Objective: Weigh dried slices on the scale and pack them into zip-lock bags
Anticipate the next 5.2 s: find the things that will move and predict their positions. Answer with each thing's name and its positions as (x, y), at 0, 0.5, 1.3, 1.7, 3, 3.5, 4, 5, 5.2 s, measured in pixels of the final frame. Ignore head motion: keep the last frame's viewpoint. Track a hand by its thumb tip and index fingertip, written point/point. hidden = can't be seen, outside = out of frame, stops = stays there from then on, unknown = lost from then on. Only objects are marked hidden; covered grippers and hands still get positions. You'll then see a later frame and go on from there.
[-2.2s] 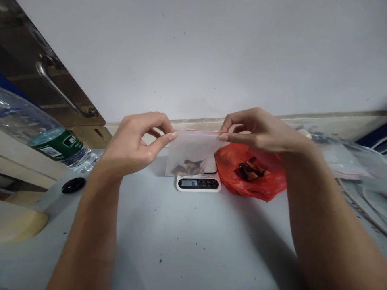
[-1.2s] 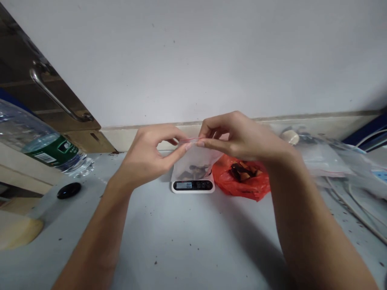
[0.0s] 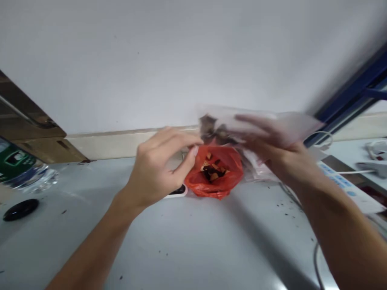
clear zip-lock bag: (254, 131) (280, 144) (264, 153) (264, 153) hidden (283, 113) (204, 147) (175, 147) (171, 150)
left hand: (191, 147)/(202, 151) (227, 163)/(231, 173) (163, 170)/(154, 181) (158, 176)/(156, 181) (235, 186)/(233, 186) (219, 160)/(222, 153) (186, 136)/(169, 124) (165, 136)/(151, 118) (164, 141)/(152, 123)
right hand: (240, 136)/(229, 118) (259, 160)/(253, 138) (186, 164)/(187, 173) (195, 157)/(191, 163) unknown

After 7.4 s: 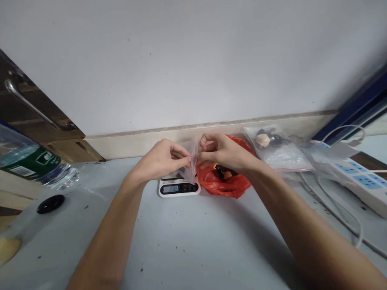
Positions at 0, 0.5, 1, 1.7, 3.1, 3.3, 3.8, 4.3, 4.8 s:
clear zip-lock bag: (189, 161) (189, 154) (188, 156) (217, 141) (155, 139) (142, 153) (142, 176) (138, 178) (138, 178)
left hand: (191, 162)/(193, 171) (178, 151)/(178, 157) (187, 138)/(189, 139) (202, 132)/(196, 118) (133, 141)/(130, 146) (119, 146)/(123, 149) (141, 180)/(147, 165) (148, 163)/(151, 156) (218, 161)/(211, 172)
right hand: (193, 161)/(206, 152) (212, 151)/(214, 146) (202, 166)/(188, 149) (257, 146)/(264, 153) (166, 135)/(165, 129) (139, 163)/(130, 166) (148, 193)/(146, 198) (194, 168)/(205, 181) (228, 150)/(217, 135)

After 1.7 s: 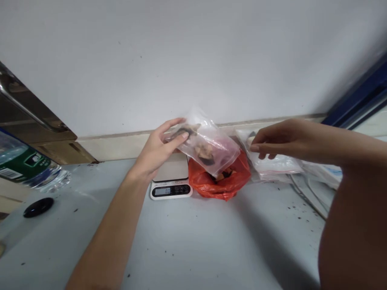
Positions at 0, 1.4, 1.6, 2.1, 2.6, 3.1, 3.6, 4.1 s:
clear zip-lock bag: (207, 143) (146, 142) (133, 155) (134, 179) (129, 181) stops
left hand: (191, 134)/(187, 121) (124, 143)/(122, 148) (111, 148)/(115, 151) (133, 182)/(140, 168) (140, 165)/(143, 159) (209, 164)/(202, 174) (207, 163)/(208, 154) (215, 150)/(216, 131)
right hand: (244, 149)/(252, 155) (156, 138)/(155, 132) (130, 165)/(121, 169) (140, 195)/(138, 201) (184, 171)/(194, 183) (219, 153)/(209, 138) (283, 144)/(280, 143) unknown

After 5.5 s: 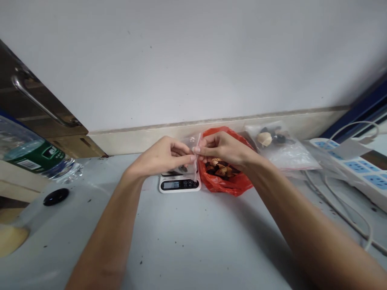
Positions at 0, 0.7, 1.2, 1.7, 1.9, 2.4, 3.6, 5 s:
clear zip-lock bag: (184, 160) (194, 150) (229, 128) (244, 127) (248, 116) (138, 138) (136, 175) (135, 175)
clear zip-lock bag with a round pale slice: (279, 146) (279, 146) (279, 146) (279, 146) (279, 146) (279, 146) (279, 146) (279, 128)
left hand: (200, 160)/(196, 169) (191, 142)/(194, 148) (199, 121)/(187, 113) (231, 112)/(230, 117) (228, 100)/(227, 103) (135, 138)/(131, 144) (154, 175)/(155, 157) (219, 134)/(222, 136)
right hand: (185, 156)/(203, 159) (200, 153)/(191, 151) (238, 148)/(223, 135) (253, 148)/(252, 151) (241, 149)/(236, 140) (168, 139)/(168, 143) unknown

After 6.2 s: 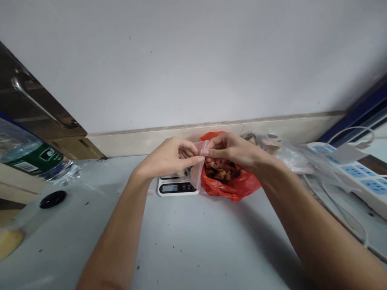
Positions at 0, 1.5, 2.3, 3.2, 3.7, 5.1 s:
clear zip-lock bag with a round pale slice: (189, 164) (231, 134) (228, 124) (116, 153) (127, 178) (146, 178)
left hand: (206, 159)/(200, 166) (214, 123)/(207, 120) (203, 114)/(201, 102) (123, 145)/(122, 159) (137, 174)/(130, 168) (198, 143)/(202, 140)
right hand: (193, 161)/(210, 162) (264, 146)/(248, 120) (240, 140)/(243, 142) (143, 153)/(140, 158) (137, 196)/(140, 197) (280, 141)/(272, 139)

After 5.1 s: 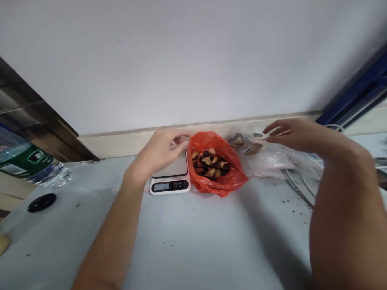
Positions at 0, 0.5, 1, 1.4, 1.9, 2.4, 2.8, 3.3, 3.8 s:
clear zip-lock bag: hidden (294, 153) (287, 120) (221, 137) (180, 151) (175, 160) (186, 148) (195, 128) (208, 139)
left hand: (187, 142)/(192, 139) (222, 159)/(227, 164) (220, 145)/(224, 137) (197, 123)/(182, 97) (165, 136)/(164, 125) (187, 159)/(184, 170) (177, 146)/(174, 155) (172, 119)/(171, 112) (197, 122)/(195, 121)
right hand: (264, 139)/(257, 137) (283, 143)/(276, 141) (292, 97)/(283, 97) (216, 106)/(221, 119) (191, 154)/(206, 156) (179, 159)/(198, 160) (201, 143)/(192, 144) (194, 150)/(188, 107) (242, 150)/(230, 134)

